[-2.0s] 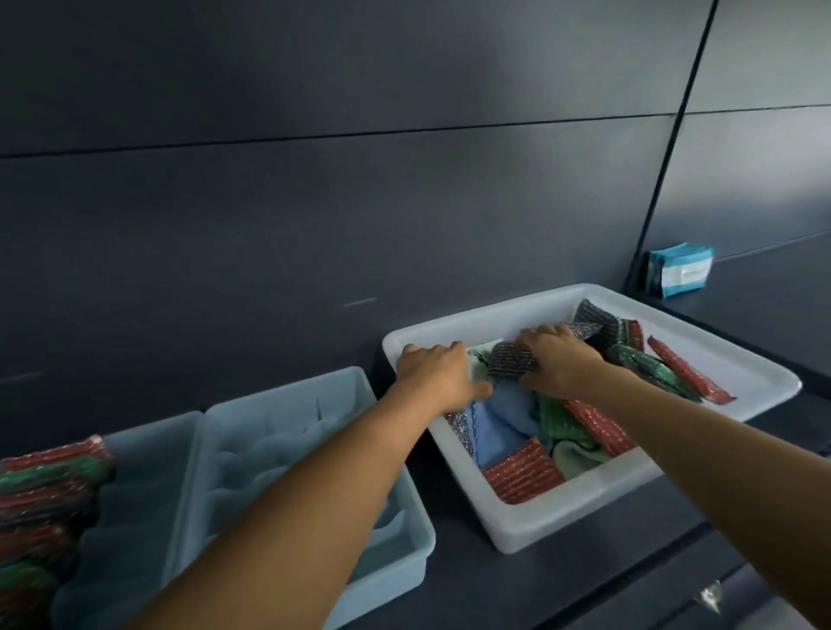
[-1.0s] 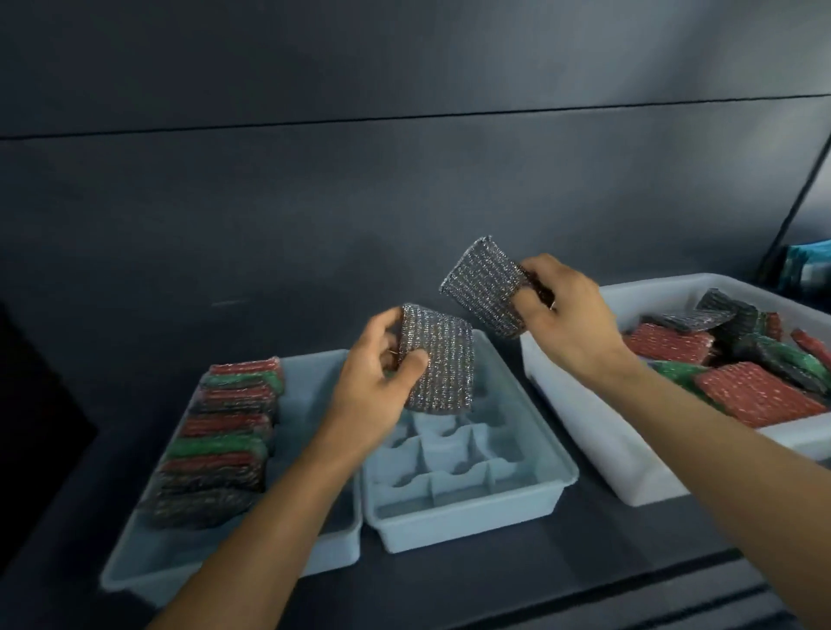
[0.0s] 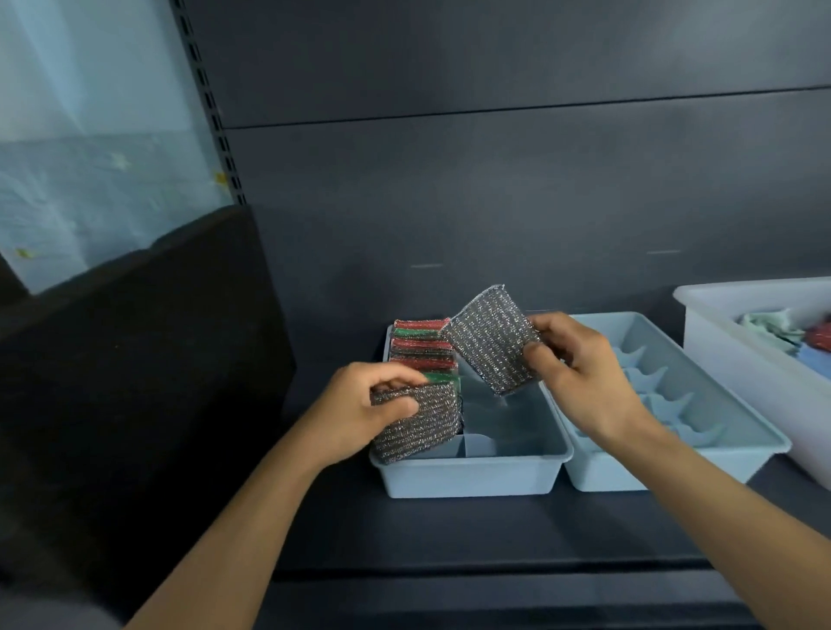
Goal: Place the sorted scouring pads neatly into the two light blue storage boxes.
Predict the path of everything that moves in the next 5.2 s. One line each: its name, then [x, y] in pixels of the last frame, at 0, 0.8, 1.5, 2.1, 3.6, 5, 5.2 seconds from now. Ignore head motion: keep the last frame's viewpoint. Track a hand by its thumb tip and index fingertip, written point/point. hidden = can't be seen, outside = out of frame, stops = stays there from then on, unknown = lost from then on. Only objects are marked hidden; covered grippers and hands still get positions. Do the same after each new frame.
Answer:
gray scouring pad: [418, 420] [424, 434] [428, 403] [426, 422] hidden hidden hidden
gray scouring pad: [493, 339] [460, 370] [429, 435] [421, 428] stops
green scouring pad: hidden hidden hidden hidden outside [351, 341] [357, 346]
red scouring pad: hidden hidden hidden hidden outside [423, 418] [412, 439]
left hand: [418, 404]/[432, 381] [428, 428]/[438, 408] [394, 417]/[419, 401] [427, 369]/[443, 358] outside [335, 352]/[313, 329] [340, 359]/[320, 334]
right hand: [527, 344]/[512, 332] [496, 371]/[484, 361] [455, 431]/[443, 414] [452, 408]/[449, 397] outside [442, 420]/[461, 411] [433, 452]/[454, 440]

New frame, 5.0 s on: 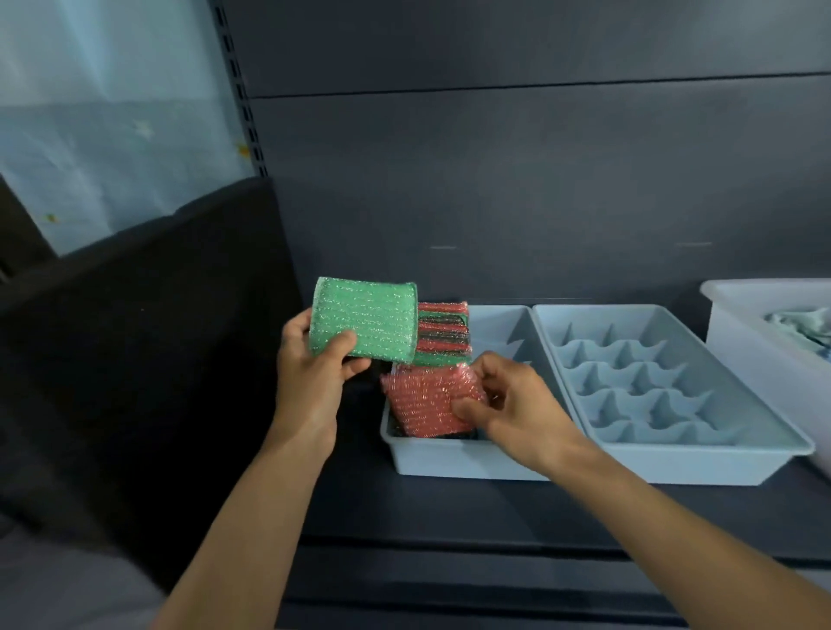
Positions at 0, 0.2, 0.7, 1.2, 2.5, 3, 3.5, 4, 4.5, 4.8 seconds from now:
green scouring pad: [365, 320] [370, 325] [387, 334] [485, 292] [505, 316] stops
red scouring pad: [434, 399] [422, 419] [423, 424] [432, 424] stops
red scouring pad: hidden hidden hidden hidden outside outside outside [815, 270] [531, 295] [503, 309]
gray scouring pad: outside outside outside outside outside outside outside outside [659, 242] [615, 250]
left hand: [349, 330]/[328, 305] [354, 336]/[335, 311] [371, 343]/[353, 319] [461, 320]/[446, 286] [744, 310]/[724, 275] outside outside [791, 274]/[780, 254] [517, 293]/[517, 285] [484, 307]/[487, 300]
right hand: [452, 402]/[471, 394] [441, 433]/[462, 423] [452, 429]/[452, 428] [500, 294]/[503, 292] [740, 311]/[737, 301] outside outside outside [680, 252]/[678, 244] [639, 260]/[633, 251]

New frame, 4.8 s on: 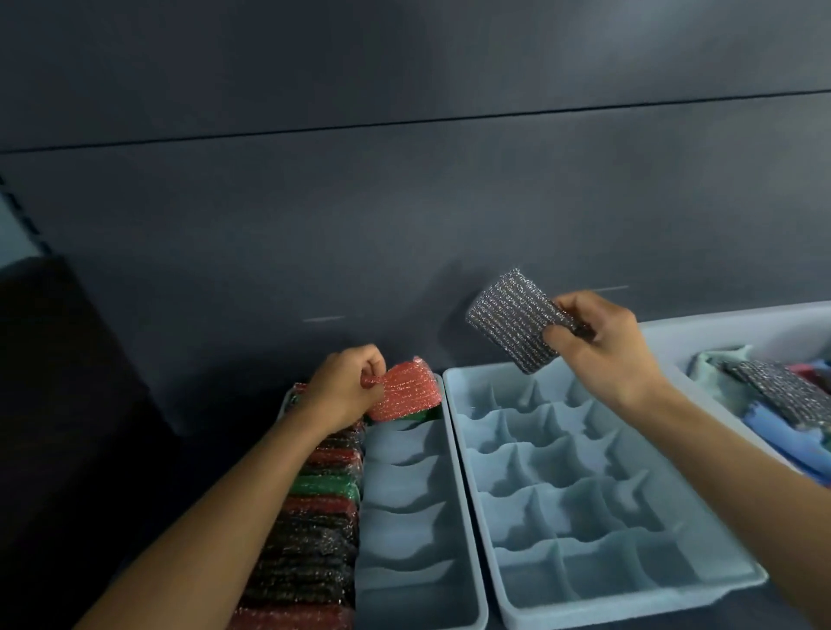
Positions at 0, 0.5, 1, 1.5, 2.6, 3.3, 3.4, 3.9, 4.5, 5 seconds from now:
red scouring pad: [404, 390] [402, 407] [398, 390] stops
gray scouring pad: [519, 320] [419, 363] [392, 396] [385, 409] [419, 412] [419, 412] [419, 412] hidden hidden hidden
gray scouring pad: [786, 391] [786, 391] [786, 391] [786, 391] [786, 391] [777, 361] [769, 347] [509, 362] [401, 418] [398, 435]
gray scouring pad: outside outside outside outside outside outside outside [720, 332] [537, 345] [415, 387]
left hand: [381, 390]/[382, 382] [396, 394]/[387, 377] [357, 388]/[381, 376] [372, 385]/[379, 375] [815, 383]/[811, 363] outside/[814, 344] [824, 343]/[804, 324] [502, 367]/[516, 327] [384, 413]/[400, 385] [379, 424]/[369, 412]
right hand: [549, 329]/[541, 319] [454, 374]/[446, 365] [413, 381]/[399, 370] [414, 394]/[409, 387] outside outside outside [728, 290]/[749, 271] [556, 330]/[571, 313] [448, 397]/[457, 387]

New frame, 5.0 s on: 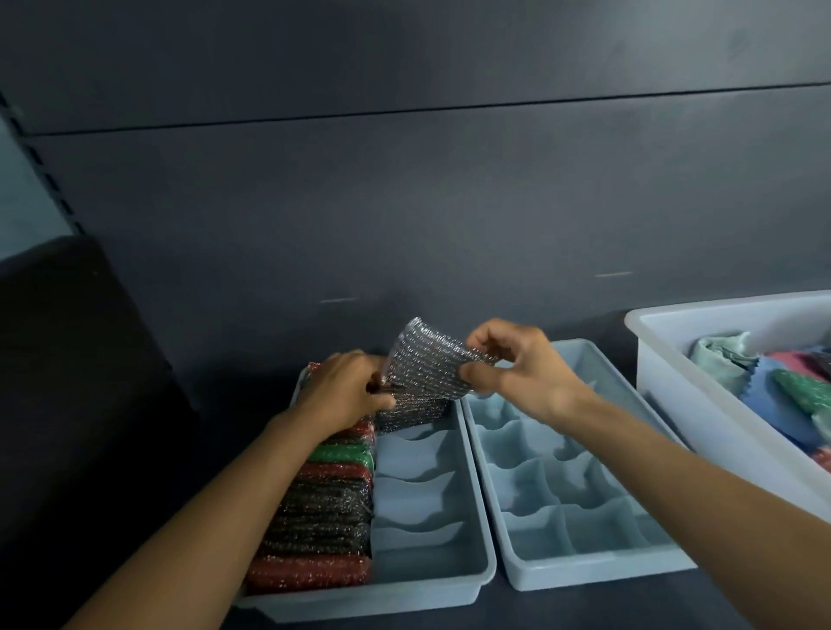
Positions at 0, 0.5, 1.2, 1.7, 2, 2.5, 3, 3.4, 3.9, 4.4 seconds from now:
gray scouring pad: [412, 412] [400, 399] hidden hidden hidden hidden hidden hidden hidden hidden
gray scouring pad: [431, 362] [401, 417] [426, 421] [426, 421] [426, 421] [426, 421] [426, 421] hidden hidden hidden
red scouring pad: [822, 459] [822, 459] [822, 459] [822, 459] outside [748, 354] [423, 388] [422, 408] [424, 416] [421, 421]
green scouring pad: [802, 391] [802, 391] [802, 391] [815, 391] outside [766, 303] [584, 308] [552, 325] [510, 362] [484, 374]
left hand: [394, 401]/[384, 390] [365, 399]/[387, 380] [688, 377]/[700, 351] outside/[818, 440] outside/[805, 457] [713, 316]/[696, 315] [405, 387]/[416, 361] [402, 387]/[414, 375] [414, 400]/[414, 392] [401, 423]/[397, 412]
right hand: [462, 371]/[471, 362] [432, 407]/[423, 390] [722, 376]/[716, 364] [826, 402]/[798, 380] outside [780, 272]/[793, 273] [603, 298]/[613, 292] [571, 318]/[582, 315] [527, 351]/[539, 346] [500, 365]/[507, 360]

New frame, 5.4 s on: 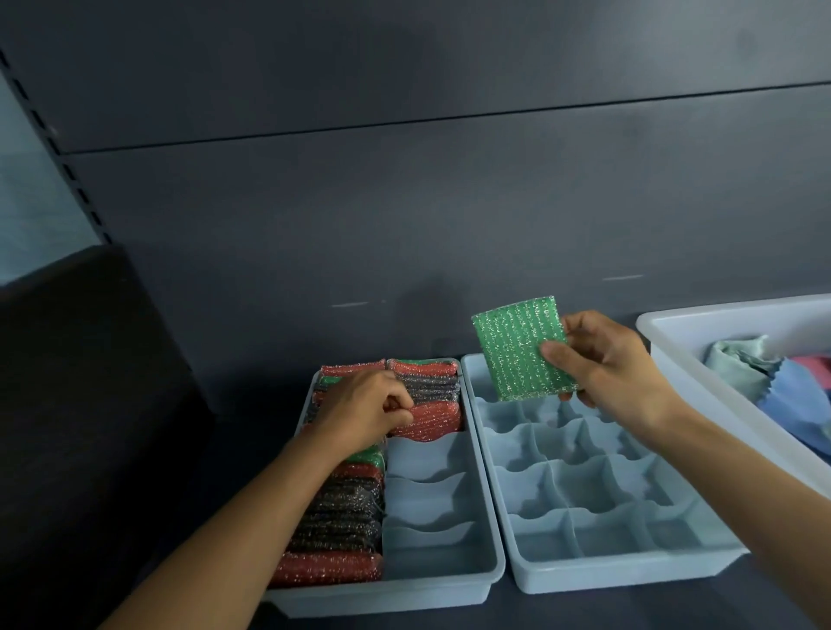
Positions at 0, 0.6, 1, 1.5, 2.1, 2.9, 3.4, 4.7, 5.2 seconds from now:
green scouring pad: [523, 348] [482, 323] [492, 326] [492, 330] [416, 447] [419, 433] stops
green scouring pad: outside outside outside outside outside outside outside [373, 350] [346, 384]
gray scouring pad: outside outside outside outside outside outside outside [491, 360] [414, 452]
left hand: [417, 416]/[414, 410] [408, 429]/[409, 391] [415, 428]/[412, 389] [417, 422]/[415, 392] [402, 417]/[411, 389] [772, 396]/[754, 372] [797, 379]/[756, 398] [364, 337]/[337, 327] [337, 379]/[320, 358]
right hand: [543, 341]/[548, 342] [499, 324]/[514, 328] [509, 328]/[525, 335] [509, 332]/[526, 342] [428, 433]/[421, 418] [769, 360]/[758, 355] outside [521, 371]/[532, 369] [440, 434]/[430, 432]

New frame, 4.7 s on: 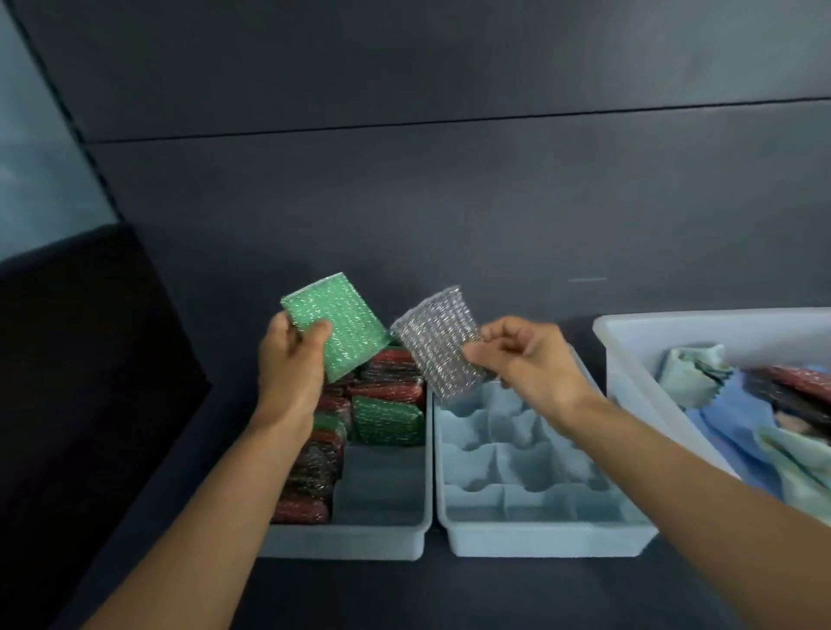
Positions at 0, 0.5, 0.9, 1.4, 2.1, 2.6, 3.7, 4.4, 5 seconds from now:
green scouring pad: [335, 325] [305, 353] [364, 392] [372, 422] [395, 429] [376, 424] stops
gray scouring pad: [441, 342] [374, 424] [387, 423] [387, 423] [387, 423] hidden hidden hidden hidden
gray scouring pad: hidden hidden hidden hidden hidden hidden [592, 329] [347, 451] [366, 456]
red scouring pad: [799, 382] [799, 382] [799, 382] [799, 382] [799, 382] [799, 382] [601, 375] [248, 358] [277, 379]
left hand: [327, 312]/[310, 305] [302, 348]/[288, 328] [369, 384]/[366, 351] [350, 422]/[363, 376] [386, 405]/[393, 383] [706, 412]/[703, 382] [557, 329]/[551, 328] [250, 371]/[236, 350] [290, 394]/[288, 365]
right hand: [465, 352]/[476, 352] [398, 408]/[390, 406] [368, 396]/[357, 341] [380, 416]/[375, 400] [424, 428]/[415, 398] [774, 389]/[773, 387] [592, 320]/[583, 321] [378, 429]/[370, 435] [342, 396]/[364, 348]

